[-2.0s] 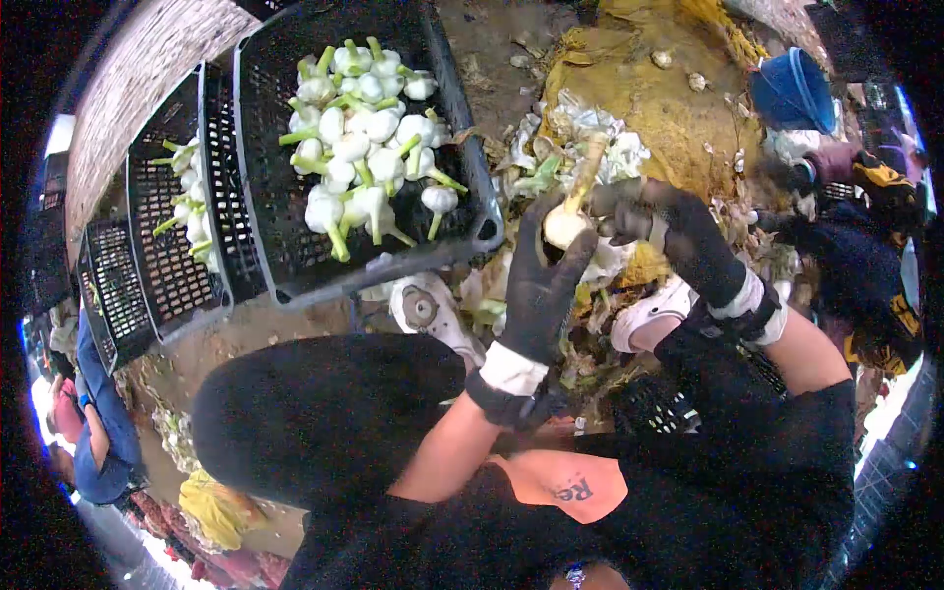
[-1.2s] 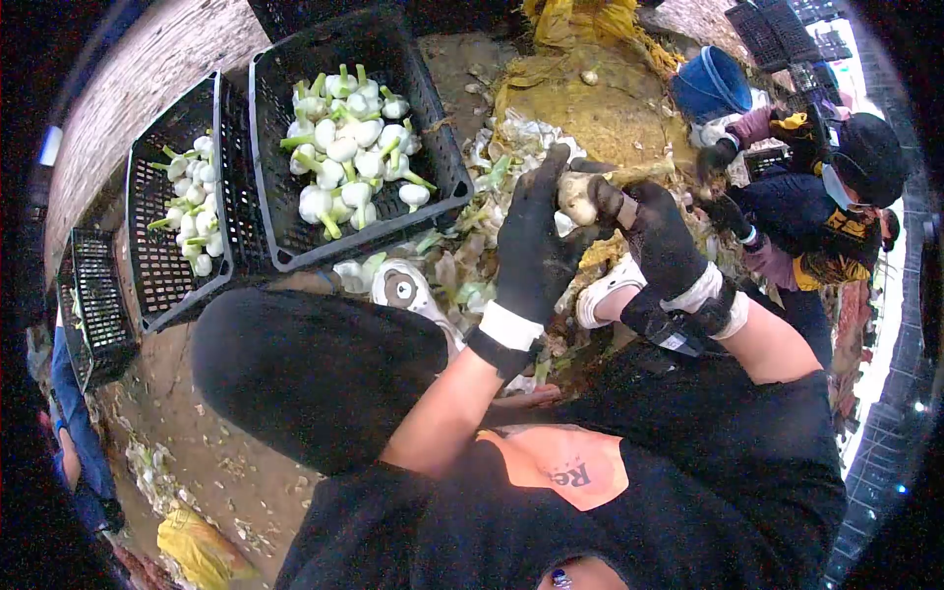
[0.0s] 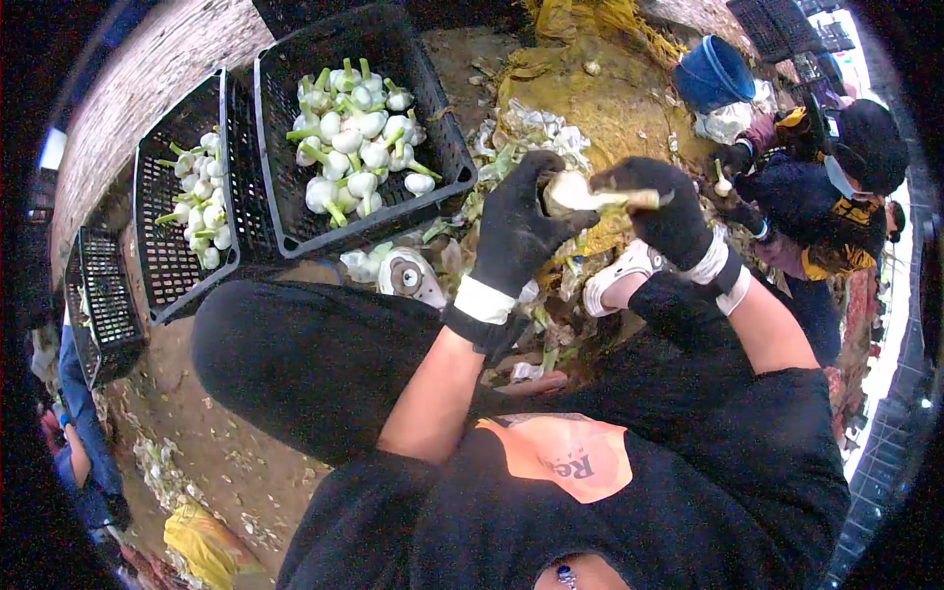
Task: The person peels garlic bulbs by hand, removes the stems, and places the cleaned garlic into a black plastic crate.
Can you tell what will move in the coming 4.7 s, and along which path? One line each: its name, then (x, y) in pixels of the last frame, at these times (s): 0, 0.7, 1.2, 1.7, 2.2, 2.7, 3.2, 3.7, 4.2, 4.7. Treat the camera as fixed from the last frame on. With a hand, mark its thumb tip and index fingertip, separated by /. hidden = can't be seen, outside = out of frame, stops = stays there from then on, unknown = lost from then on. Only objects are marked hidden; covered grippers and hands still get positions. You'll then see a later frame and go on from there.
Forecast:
garlic bulb with long stem: (569, 192) (567, 191) (565, 198) (560, 190) (546, 179) (543, 182) (224, 153) hidden hidden hidden
garlic bulb with green stem: (592, 66) (592, 66) (592, 66) (592, 66) (592, 66) (592, 66) (592, 66) (592, 66) (587, 62) (534, 149)
small knife: hidden hidden hidden (605, 223) (601, 213) (606, 204) hidden hidden hidden hidden
left hand: (585, 212)/(551, 162) (583, 214)/(562, 175) (562, 194)/(561, 163) (554, 191)/(550, 158) (542, 209)/(522, 164) (541, 201)/(541, 168) (371, 148)/(350, 100) (521, 165)/(527, 142) (549, 119)/(540, 110) (550, 154)/(524, 132)
right hand: (618, 196)/(597, 183) (602, 211)/(600, 175) (607, 214)/(605, 202) (589, 207)/(585, 188) (580, 203)/(564, 208) (591, 198)/(588, 180) (590, 214)/(591, 198) (587, 77)/(592, 67) (584, 59)/(583, 54) (556, 148)/(542, 132)

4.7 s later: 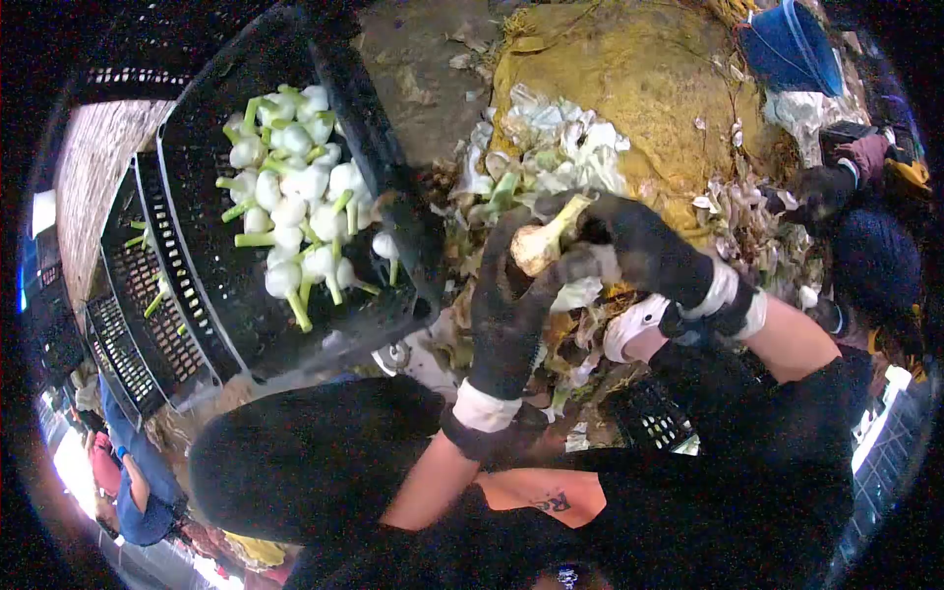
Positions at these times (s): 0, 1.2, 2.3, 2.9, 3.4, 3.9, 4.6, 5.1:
garlic bulb with green stem: (535, 246) (562, 556) outside outside (561, 542) (559, 575) (545, 587) (537, 583)
small knife: hidden hidden (648, 530) (636, 508) (618, 508) (667, 452) (626, 506) (639, 459)
left hand: (556, 273)/(519, 219) (534, 550)/(585, 485) (570, 507)/(555, 524) (569, 520)/(569, 502) (558, 473)/(570, 429) (554, 498)/(570, 462) (538, 498)/(525, 478) (529, 483)/(534, 471)
right hand: (570, 250)/(550, 215) (626, 475)/(611, 468) (634, 523)/(627, 519) (629, 504)/(634, 501) (594, 510)/(583, 487) (644, 444)/(653, 438) (598, 512)/(604, 489) (610, 454)/(639, 437)

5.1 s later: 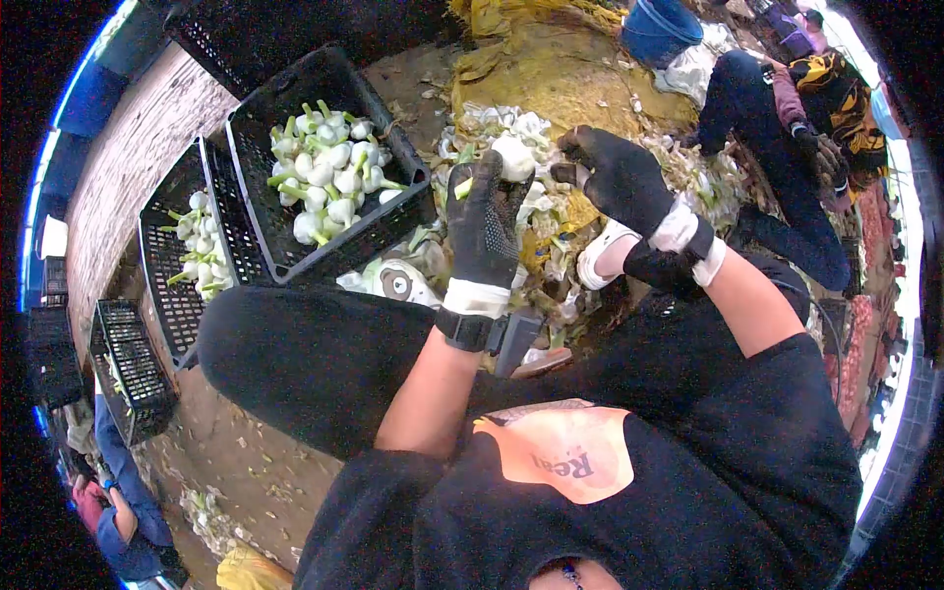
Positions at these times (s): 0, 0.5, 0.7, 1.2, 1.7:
garlic bulb with green stem: (510, 159) (348, 150) (187, 231) hidden hidden
left hand: (493, 167)/(493, 158) (333, 161)/(349, 141) (283, 182)/(294, 151) (573, 228)/(571, 177) (579, 249)/(568, 228)
right hand: (551, 168)/(562, 148) (568, 171)/(563, 163) (568, 181)/(562, 173) (553, 186)/(550, 144) (562, 208)/(541, 166)

